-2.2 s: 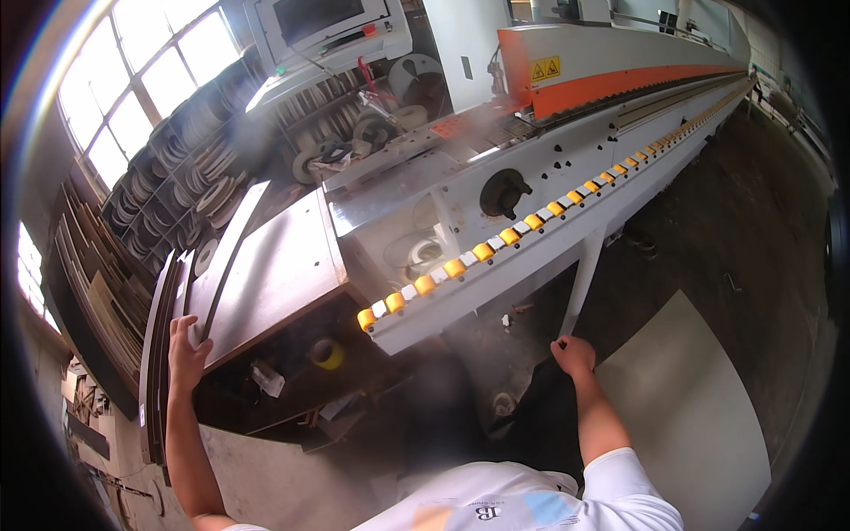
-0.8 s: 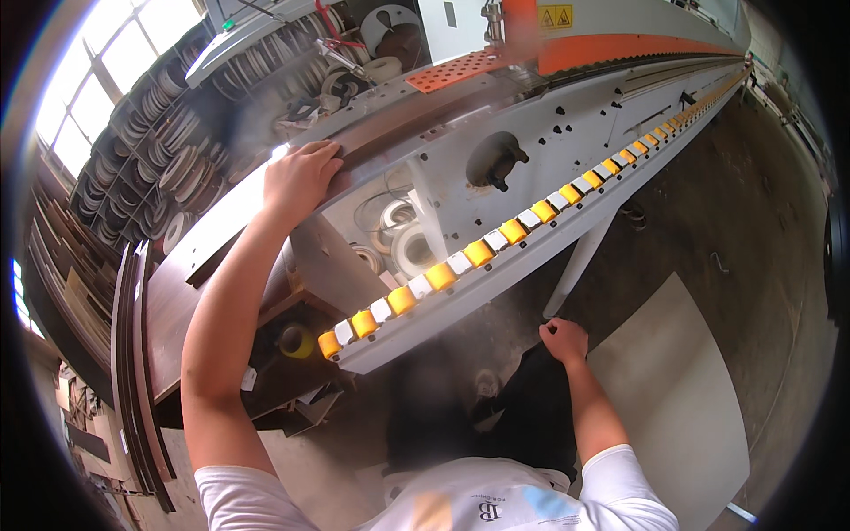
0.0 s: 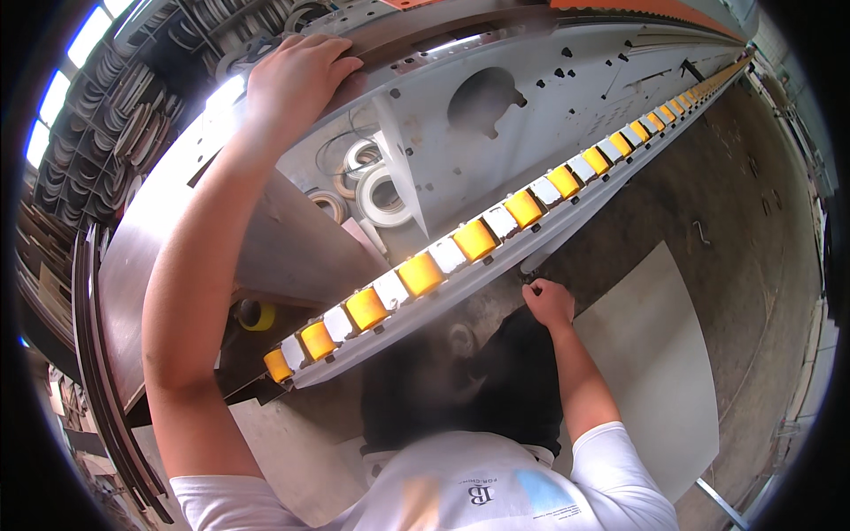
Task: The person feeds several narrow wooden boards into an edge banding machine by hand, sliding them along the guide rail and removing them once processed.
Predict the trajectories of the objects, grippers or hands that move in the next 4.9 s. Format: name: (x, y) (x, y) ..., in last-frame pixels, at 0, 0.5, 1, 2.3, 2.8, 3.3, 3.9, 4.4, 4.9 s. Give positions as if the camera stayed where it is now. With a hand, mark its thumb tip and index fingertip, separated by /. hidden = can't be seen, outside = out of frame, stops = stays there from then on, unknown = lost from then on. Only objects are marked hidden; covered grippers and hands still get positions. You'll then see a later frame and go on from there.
narrow brown wooden board: (392, 36) (442, 24) (472, 19) hidden hidden hidden hidden hidden hidden
narrow brown wooden board: (106, 365) (106, 365) (106, 365) (106, 365) (100, 368) (99, 296) (219, 200) (267, 123) (343, 49)
left hand: (354, 65)/(346, 50) (353, 65)/(343, 40) (330, 63)/(330, 55) (134, 242)/(126, 235) (111, 323)/(101, 332) (137, 302)/(119, 282) (212, 207)/(210, 198) (273, 147)/(268, 125) (311, 94)/(303, 81)

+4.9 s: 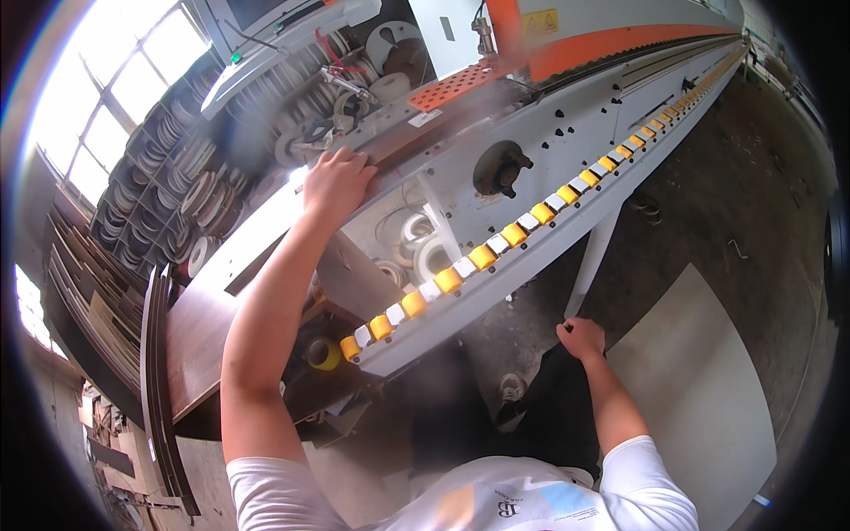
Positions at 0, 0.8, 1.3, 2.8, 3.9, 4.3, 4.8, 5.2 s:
narrow brown wooden board: (392, 143) (429, 125) (484, 105) hidden hidden hidden hidden hidden
narrow brown wooden board: (147, 372) (147, 372) (147, 372) (147, 359) (277, 251) (334, 184) (352, 168) (373, 155)
left hand: (372, 174)/(365, 164) (412, 150)/(401, 140) (399, 157)/(392, 152) (164, 355)/(143, 350) (290, 269)/(287, 251) (335, 204)/(331, 193) (343, 195)/(341, 177) (359, 181)/(359, 165)
right hand: (560, 328)/(565, 331) (566, 322)/(573, 327) (569, 320)/(576, 323) (573, 316)/(578, 316) (566, 327)/(572, 329) stops

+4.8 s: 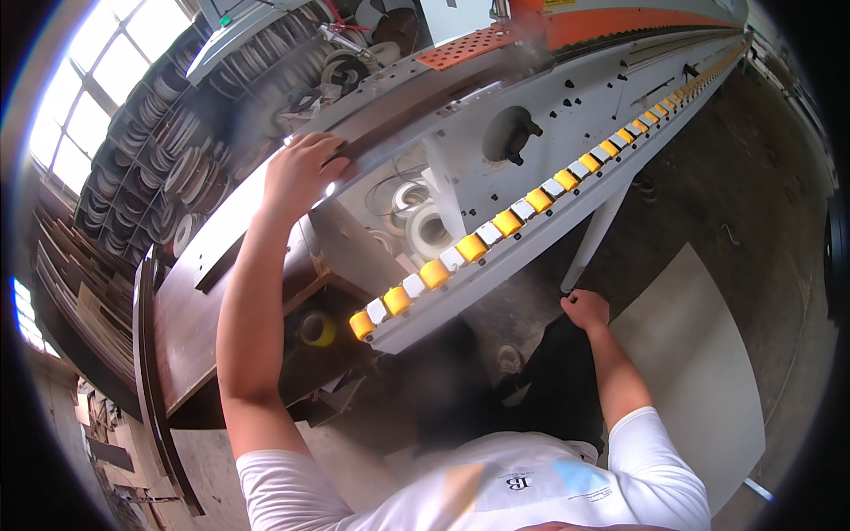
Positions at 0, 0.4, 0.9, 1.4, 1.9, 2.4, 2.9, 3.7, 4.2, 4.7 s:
narrow brown wooden board: (352, 130) (375, 116) (411, 95) (444, 85) (506, 61) (506, 61) hidden hidden hidden hidden
narrow brown wooden board: (142, 365) (142, 365) (142, 365) (142, 365) (142, 365) (142, 365) (142, 364) (204, 245) (318, 181) (357, 122)
left hand: (340, 160)/(337, 141) (357, 144)/(358, 127) (398, 118)/(398, 101) (402, 118)/(391, 96) (384, 113)/(372, 100) (208, 229)/(195, 216) (148, 365)/(139, 379) (197, 297)/(181, 279) (290, 226)/(284, 206) (336, 155)/(331, 140)

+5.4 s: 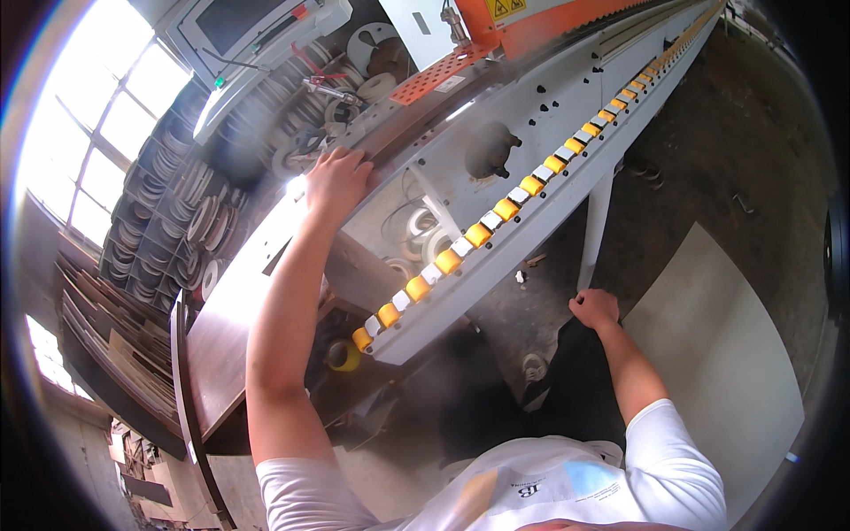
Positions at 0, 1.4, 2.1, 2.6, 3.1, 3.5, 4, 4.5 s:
narrow brown wooden board: (382, 139) (468, 86) hidden hidden hidden hidden hidden hidden
narrow brown wooden board: (179, 392) (179, 392) (179, 392) (185, 408) (190, 351) (241, 275) (323, 221) (340, 175)
left hand: (368, 166)/(361, 155) (369, 140)/(362, 139) (220, 317)/(203, 307) (194, 391)/(181, 399) (203, 363)/(187, 359) (247, 312)/(226, 292) (313, 248)/(305, 234) (337, 195)/(332, 186)

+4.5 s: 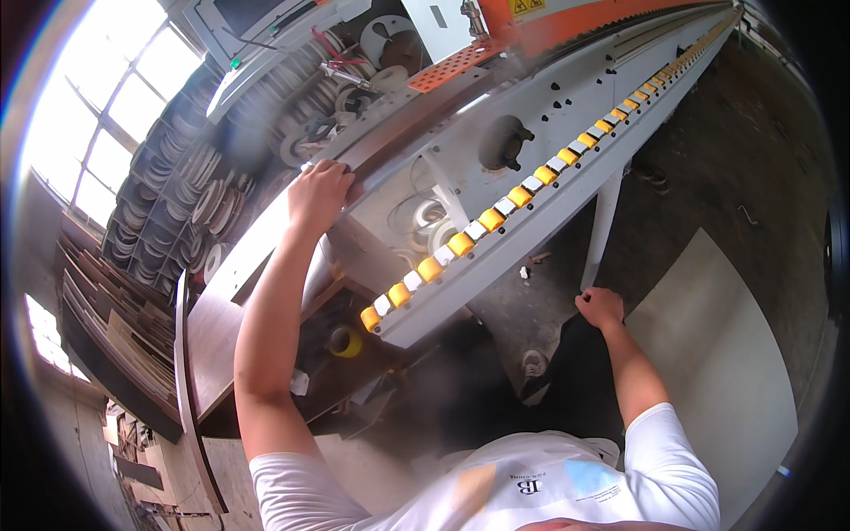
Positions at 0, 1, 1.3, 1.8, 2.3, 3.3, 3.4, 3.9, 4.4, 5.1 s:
narrow brown wooden board: (356, 157) (361, 154) (362, 151) (379, 140) (410, 119) (450, 97) (450, 97) hidden hidden hidden
narrow brown wooden board: (183, 392) (183, 392) (183, 392) (183, 392) (183, 392) (183, 392) (183, 392) (184, 391) (222, 341) (296, 223)
left hand: (351, 178)/(345, 169) (350, 178)/(344, 167) (350, 176)/(345, 165) (366, 165)/(360, 155) (401, 140)/(399, 131) (273, 234)/(262, 220) (237, 272)/(223, 263) (193, 369)/(183, 385) (215, 385)/(198, 368) (280, 263)/(264, 245)

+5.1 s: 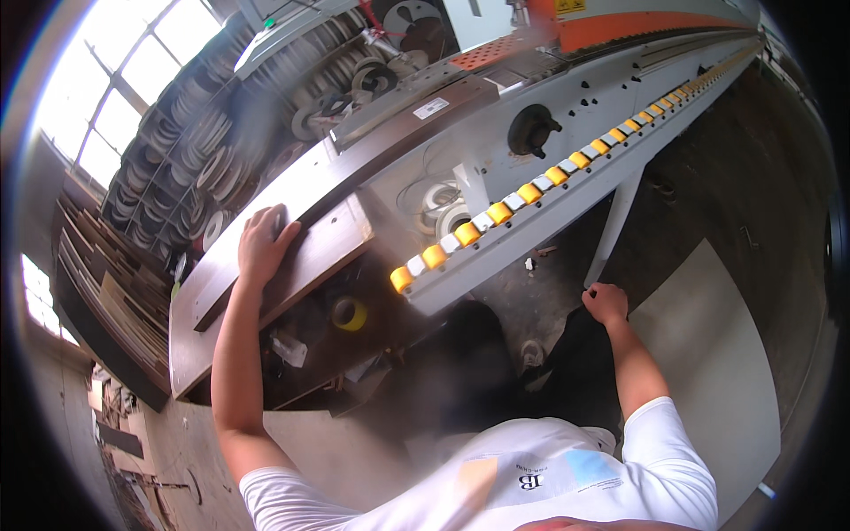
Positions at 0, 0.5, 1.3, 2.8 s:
narrow brown wooden board: (325, 179) (392, 123) (393, 119) (468, 88)
left hand: (296, 224)/(280, 206) (377, 147)/(361, 142) (385, 139)/(365, 138) (395, 91)/(392, 89)

